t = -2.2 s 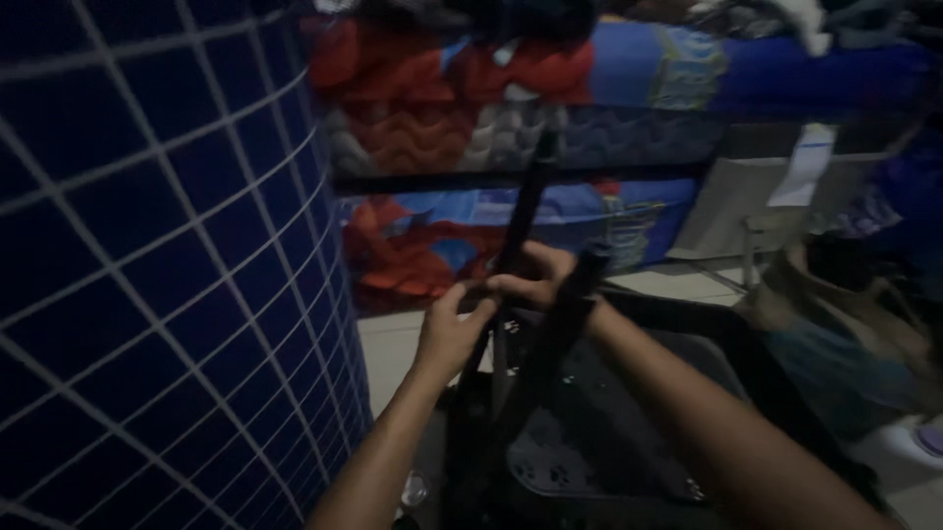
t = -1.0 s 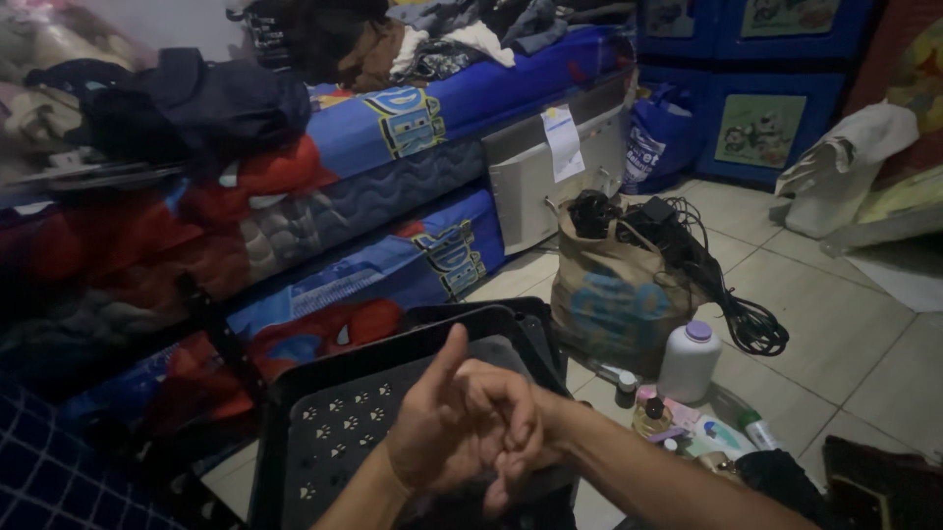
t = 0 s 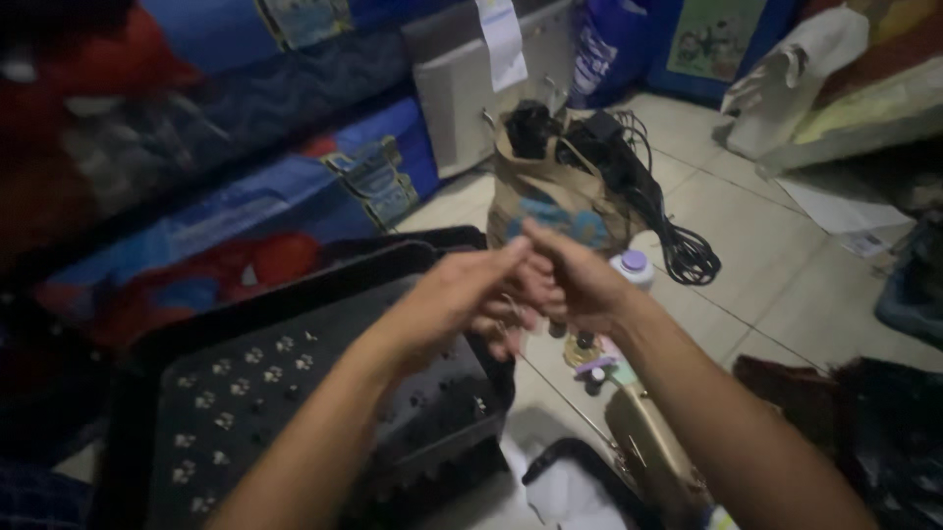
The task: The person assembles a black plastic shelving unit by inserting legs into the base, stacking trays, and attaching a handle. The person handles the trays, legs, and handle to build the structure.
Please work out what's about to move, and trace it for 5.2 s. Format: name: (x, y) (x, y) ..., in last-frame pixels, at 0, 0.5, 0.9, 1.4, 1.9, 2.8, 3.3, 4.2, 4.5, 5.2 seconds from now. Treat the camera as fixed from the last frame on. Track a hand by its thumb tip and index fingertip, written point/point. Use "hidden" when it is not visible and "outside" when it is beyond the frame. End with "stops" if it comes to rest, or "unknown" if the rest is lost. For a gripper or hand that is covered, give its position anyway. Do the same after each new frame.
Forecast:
black plastic cart base with paw-print tray: (295, 397) (306, 401) (208, 435) (204, 419) (251, 377) (234, 378) (235, 380) (225, 403) (208, 417) (213, 410)
black paw-print tray with stickers: (464, 243) (464, 243) (464, 243) (464, 243) (402, 245) (423, 272) (400, 277) stops
black plastic leg tube: hidden hidden (396, 240) (396, 240) (396, 240) (396, 240) (396, 240) (430, 241) (407, 277) (374, 338)
left hand: (514, 251)/(528, 310) (508, 369)/(496, 361) (408, 349)/(387, 346) (377, 395)/(349, 392) (458, 400)/(429, 397) (430, 401)/(401, 395) (428, 393)/(421, 402) (421, 432)/(407, 386) (418, 428)/(404, 361) (398, 434)/(402, 363)
right hand: (536, 239)/(535, 285) (537, 367)/(543, 368) (507, 424)/(515, 418) (453, 362)/(457, 360) (456, 342)/(452, 333) (424, 362)/(433, 357) (409, 323)/(403, 307) (434, 310)/(422, 287) (408, 377)/(397, 343) (411, 409)/(395, 378)

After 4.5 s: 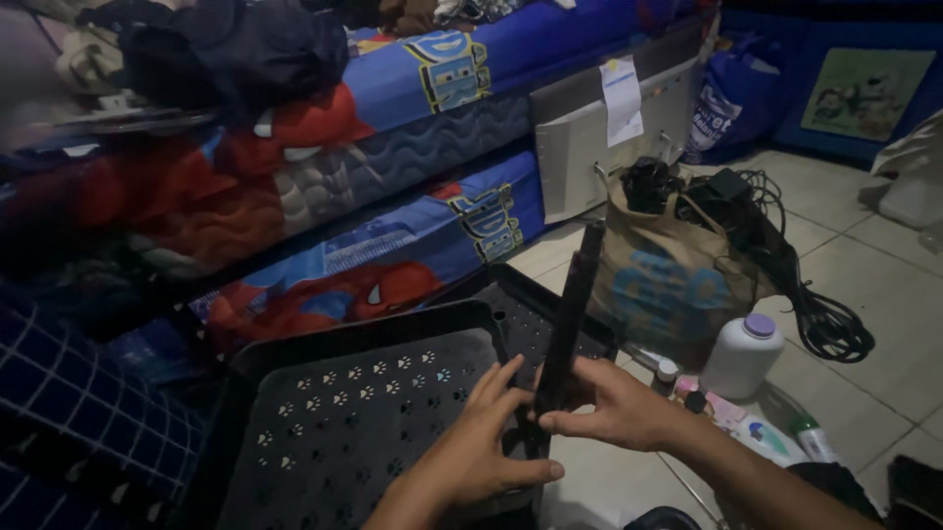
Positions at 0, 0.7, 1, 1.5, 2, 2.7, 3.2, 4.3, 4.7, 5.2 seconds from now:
black plastic cart base with paw-print tray: (368, 420) (372, 414) (377, 402) (388, 361) (382, 368) (374, 403) (372, 407) (381, 402) (381, 413) (381, 411)
black plastic leg tube: (569, 324) (536, 377) (543, 363) stops
black plastic leg tube: hidden hidden hidden hidden (529, 329) (533, 229) (499, 248) stops
left hand: (556, 475)/(540, 405) (535, 476)/(536, 406) (495, 352)/(498, 326) (502, 358)/(484, 318) (501, 348)/(488, 314) (508, 338)/(489, 304) (510, 337)/(490, 308) stops
right hand: (546, 421)/(534, 386) (550, 454)/(533, 419) (584, 357)/(586, 348) (557, 345)/(553, 322) (540, 353)/(538, 348) (507, 294)/(503, 275) (496, 314)/(488, 293) (499, 309)/(507, 293) (586, 360)/(612, 356) (564, 340)/(600, 328)

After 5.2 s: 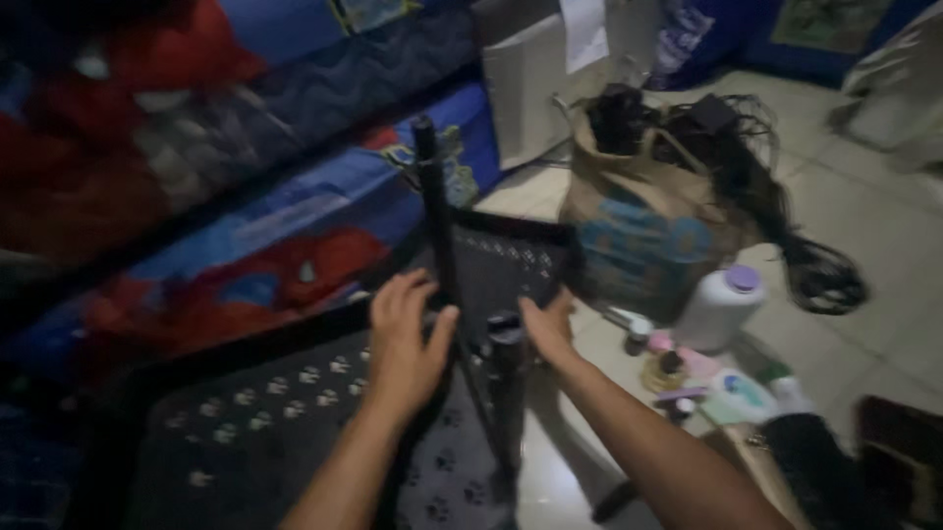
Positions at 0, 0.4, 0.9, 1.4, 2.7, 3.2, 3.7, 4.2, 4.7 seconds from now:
black plastic cart base with paw-print tray: (295, 442) (295, 436) (378, 407) (366, 504) stops
black paw-print tray with stickers: (494, 280) (539, 131) outside outside outside outside (53, 369) (56, 372) (90, 379)
left hand: (455, 320)/(434, 292) (416, 444)/(398, 389) (456, 497)/(468, 484) outside unknown
right hand: (526, 303)/(566, 286) (624, 198)/(679, 155) outside/(910, 37) outside (650, 140)/(573, 156) (773, 233)/(653, 237) outside/(790, 158) (901, 275)/(763, 216) (888, 335)/(778, 226)

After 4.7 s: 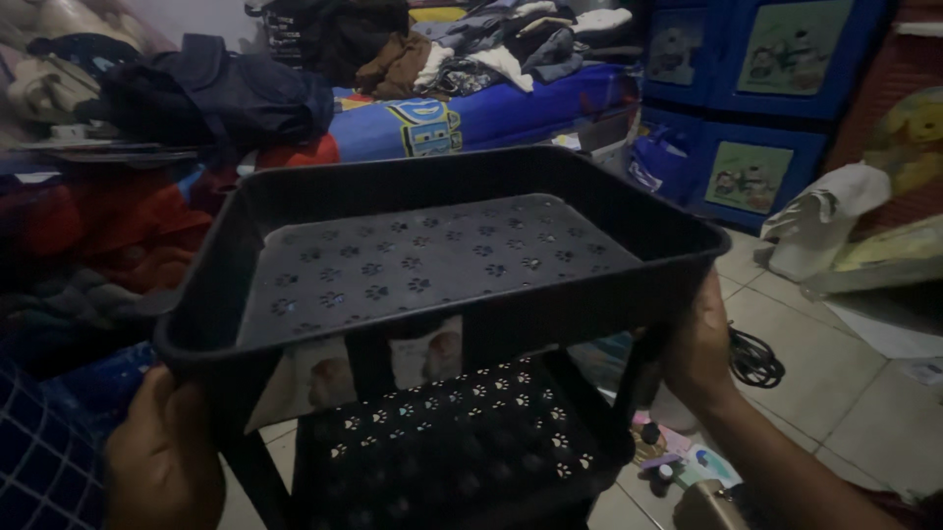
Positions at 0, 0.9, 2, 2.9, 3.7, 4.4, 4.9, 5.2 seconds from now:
black plastic cart base with paw-print tray: (442, 449) (442, 449) (442, 449) (467, 419) (518, 430) (490, 450) (472, 449) (451, 445)
black paw-print tray with stickers: (442, 272) (447, 246) (469, 254) (484, 254) (473, 280) (409, 275) (411, 269) (370, 261)
black plastic leg tube: (638, 375) (625, 360) (660, 368) (653, 358) hidden hidden hidden hidden
black plastic leg tube: hidden hidden hidden hidden (610, 393) (602, 390) (602, 383) (580, 366)
left hand: (192, 378)/(215, 377) (189, 356)/(223, 327) (120, 154)/(144, 176) (322, 179)/(290, 192) (340, 193)/(332, 144) (649, 330)/(628, 314) (646, 331)/(627, 312) (675, 277)/(643, 232)
right hand: (694, 277)/(664, 254) (681, 256)/(637, 257) (731, 92)/(704, 98) (589, 166)/(568, 193) (607, 309)/(623, 279) (535, 380)/(575, 354) (543, 374)/(562, 342) (534, 365)/(542, 337)

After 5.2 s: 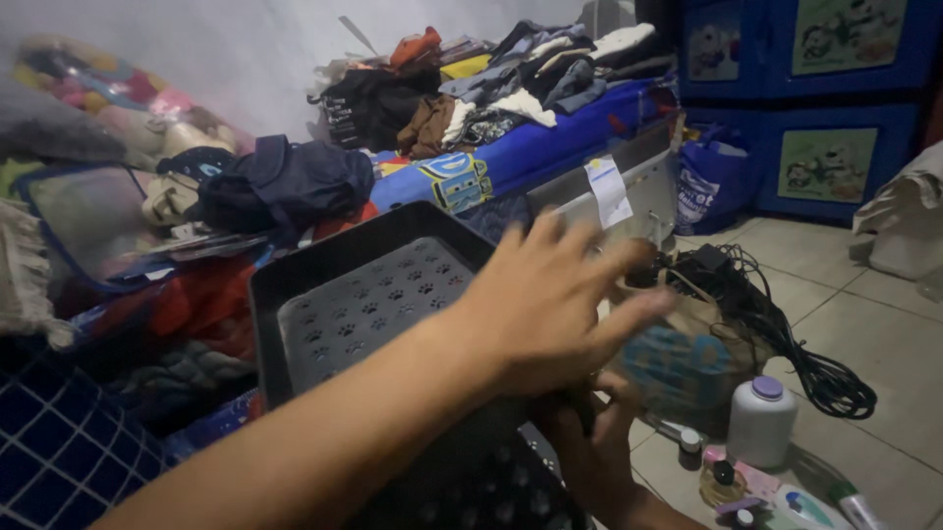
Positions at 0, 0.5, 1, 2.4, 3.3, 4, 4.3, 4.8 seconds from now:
black plastic cart base with paw-print tray: (494, 486) (492, 490) (495, 459) (506, 445) (501, 430) (503, 431) (493, 430) (504, 413)
black paw-print tray with stickers: (390, 317) (407, 306) (476, 300) (441, 300) (426, 276) (447, 272) (491, 273) (464, 268)
black plastic leg tube: (586, 415) (599, 404) (624, 394) hidden hidden hidden hidden hidden
left hand: (652, 329)/(633, 276) (652, 291)/(633, 241) (337, 316)/(324, 316) (452, 338)/(433, 366) (625, 222)/(568, 204) (639, 246)/(579, 209) (485, 182)/(500, 189) (422, 351)/(399, 308)
right hand: (556, 409)/(565, 379) (578, 388)/(598, 361) (637, 292)/(638, 286) (445, 503)/(452, 437) (538, 433)/(525, 434) (534, 440)/(527, 447) (535, 437)/(530, 456) (590, 364)/(599, 353)

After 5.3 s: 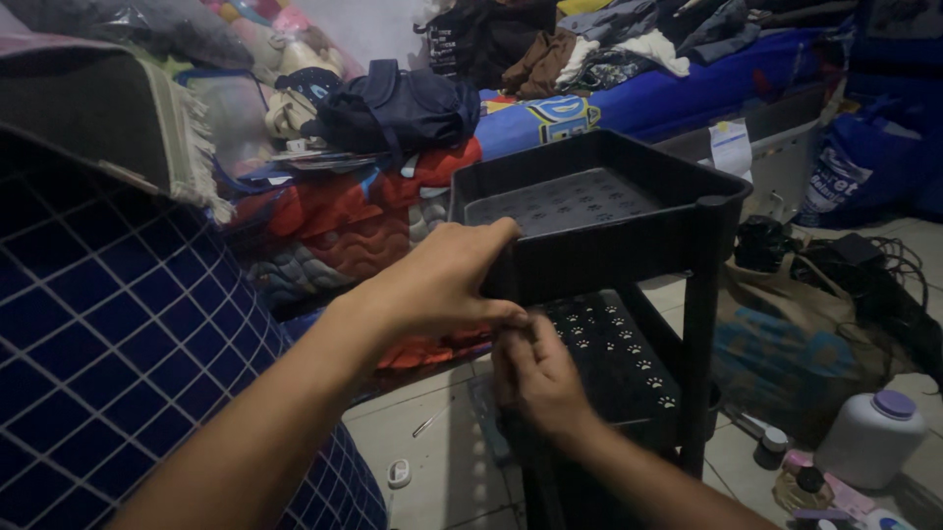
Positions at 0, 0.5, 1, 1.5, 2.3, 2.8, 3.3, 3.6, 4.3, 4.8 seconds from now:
black plastic cart base with paw-print tray: (597, 368) (609, 361) (601, 366) (631, 379) (624, 369) (609, 373) (604, 382) (567, 420) (545, 449) (552, 450)
black paw-print tray with stickers: (589, 209) (597, 198) (586, 203) (545, 214) (556, 221) (592, 218) (586, 239) (572, 267) (486, 253) (502, 263)
black plastic leg tube: (508, 361) (527, 351) (525, 368) hidden hidden hidden hidden hidden hidden hidden
black plastic leg tube: hidden hidden hidden hidden hidden (752, 263) (749, 374) (682, 434) (628, 403) (616, 401)
black plastic leg tube: hidden hidden hidden hidden hidden hidden hidden (742, 308) (685, 286) hidden
left hand: (521, 318)/(511, 244) (593, 122)/(578, 120) (587, 183)/(565, 206) (840, 128)/(754, 82) (779, 236)/(684, 165) (545, 336)/(606, 235) (526, 310)/(492, 289) (445, 226)/(435, 236) (806, 273)/(730, 195) (767, 277)/(684, 205)
right hand: (506, 335)/(498, 330) (501, 331)/(500, 318) (568, 353)/(586, 319) (661, 327)/(664, 341) (660, 344)/(655, 332) (669, 348)/(699, 318) (755, 293)/(740, 285) (673, 396)/(663, 361) (602, 404)/(603, 364) (596, 402)/(597, 362)

